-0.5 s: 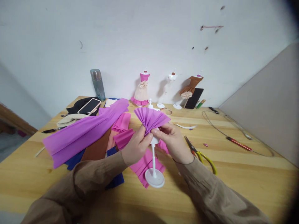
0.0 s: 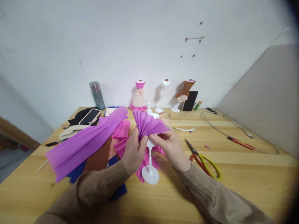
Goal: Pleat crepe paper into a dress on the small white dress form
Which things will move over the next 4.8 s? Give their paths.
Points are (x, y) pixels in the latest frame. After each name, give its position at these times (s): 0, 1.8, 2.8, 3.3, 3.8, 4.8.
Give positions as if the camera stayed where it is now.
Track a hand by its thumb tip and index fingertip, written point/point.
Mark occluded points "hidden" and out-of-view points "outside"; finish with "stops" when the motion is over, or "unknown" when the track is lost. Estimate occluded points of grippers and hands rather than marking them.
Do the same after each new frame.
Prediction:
small white dress form: (150, 148) (151, 146) (150, 146) (152, 130) (154, 133) (153, 147)
purple pleated crepe paper fan: (149, 124) (153, 128) (152, 126) (152, 139) (153, 145) (157, 126)
left hand: (145, 135)/(143, 138) (148, 134)/(145, 132) (144, 132)/(145, 137) (143, 135)/(146, 141) (147, 139)/(145, 141) (146, 135)/(147, 129)
right hand: (149, 135)/(149, 135) (149, 135)/(150, 131) (149, 136)/(151, 132) (150, 140)/(150, 132) (154, 143)/(152, 135) (155, 135)/(153, 131)

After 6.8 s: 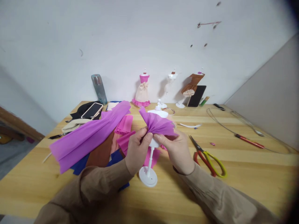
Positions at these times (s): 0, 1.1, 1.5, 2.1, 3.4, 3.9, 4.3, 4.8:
small white dress form: (153, 144) (160, 139) (158, 140) (155, 142) (153, 143) (156, 138) (156, 139) (155, 141)
purple pleated crepe paper fan: (156, 124) (143, 131) (146, 126) (156, 119) (146, 119) (146, 118) (152, 121) (153, 123)
right hand: (153, 133)/(154, 132) (156, 141)/(159, 139) (155, 135)/(156, 132) (156, 131)/(153, 127) (155, 135)/(152, 128) (157, 131)/(156, 126) (156, 131)/(156, 127) (155, 132)/(155, 128)

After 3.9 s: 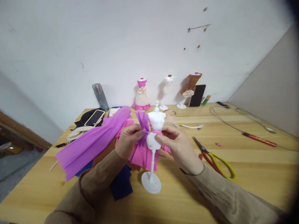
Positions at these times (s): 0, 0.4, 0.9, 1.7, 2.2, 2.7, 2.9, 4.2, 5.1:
small white dress form: (154, 142) (154, 143) (153, 145) (152, 146) (151, 149) (156, 150) stops
purple pleated crepe paper fan: (143, 123) (149, 126) (150, 127) (151, 129) (151, 130) (154, 130) (153, 131) (152, 134) (152, 133)
left hand: (147, 131)/(145, 131) (151, 134)/(145, 137) (150, 133)/(147, 144) (150, 136)/(144, 148) (151, 137)/(144, 149) (150, 132)/(141, 145) (150, 134)/(141, 144) (151, 137)/(146, 140) (153, 135)/(150, 148)
right hand: (154, 135)/(154, 130) (153, 135)/(153, 131) (152, 136)/(153, 132) (151, 138)/(152, 134) (151, 139)/(148, 135) (152, 135)/(152, 134) (152, 136)/(152, 135) (150, 140)/(152, 138) (151, 139)/(154, 136)

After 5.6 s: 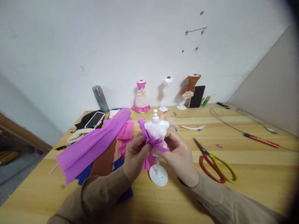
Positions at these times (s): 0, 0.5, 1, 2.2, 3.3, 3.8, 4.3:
small white dress form: (157, 148) (155, 148) (155, 148) (161, 147) (158, 144) (152, 145) (125, 151)
purple pleated crepe paper fan: (151, 139) (148, 133) (152, 129) (156, 124) (153, 126) (144, 126) (117, 134)
pink creased crepe paper strip: hidden hidden hidden hidden (164, 154) (164, 154) (161, 141)
right hand: (151, 145)/(156, 141) (151, 142)/(153, 140) (152, 137)/(156, 136) (160, 129)/(160, 133) (155, 130)/(158, 127) (148, 131)/(150, 131) (153, 148)/(153, 142)

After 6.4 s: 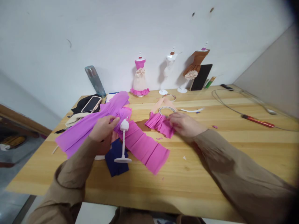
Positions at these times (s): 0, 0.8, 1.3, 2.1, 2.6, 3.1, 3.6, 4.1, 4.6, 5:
pink creased crepe paper strip: (160, 124) (160, 121) (156, 125) (165, 142) (163, 138) (158, 131) (158, 131) (157, 130) stops
right hand: (172, 125)/(170, 128) (170, 119)/(171, 120) (155, 120)/(153, 115) (159, 120)/(153, 116) (156, 118)/(155, 120) (157, 112)/(155, 103) (158, 112)/(160, 110) (159, 113)/(160, 113) (159, 111)/(160, 111) (159, 111)/(160, 110)

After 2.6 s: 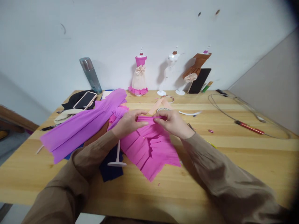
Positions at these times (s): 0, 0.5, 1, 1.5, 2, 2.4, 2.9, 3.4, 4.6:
pink creased crepe paper strip: (161, 142) (158, 134) (158, 135) (157, 134) (158, 132) stops
left hand: (147, 123)/(148, 114) (145, 114)/(148, 112) (145, 114)/(148, 113) (146, 113)/(140, 108) (145, 116)/(147, 115) (146, 115)/(146, 115) (143, 113)/(140, 107) (141, 114)/(140, 114) (140, 113)/(141, 113)
right hand: (154, 119)/(153, 122) (157, 113)/(156, 103) (158, 113)/(160, 111) (159, 115)/(161, 114) (160, 113)/(160, 113) (160, 112)/(161, 111) (160, 112)/(161, 105) (160, 111)/(165, 113) (161, 112)/(162, 112)

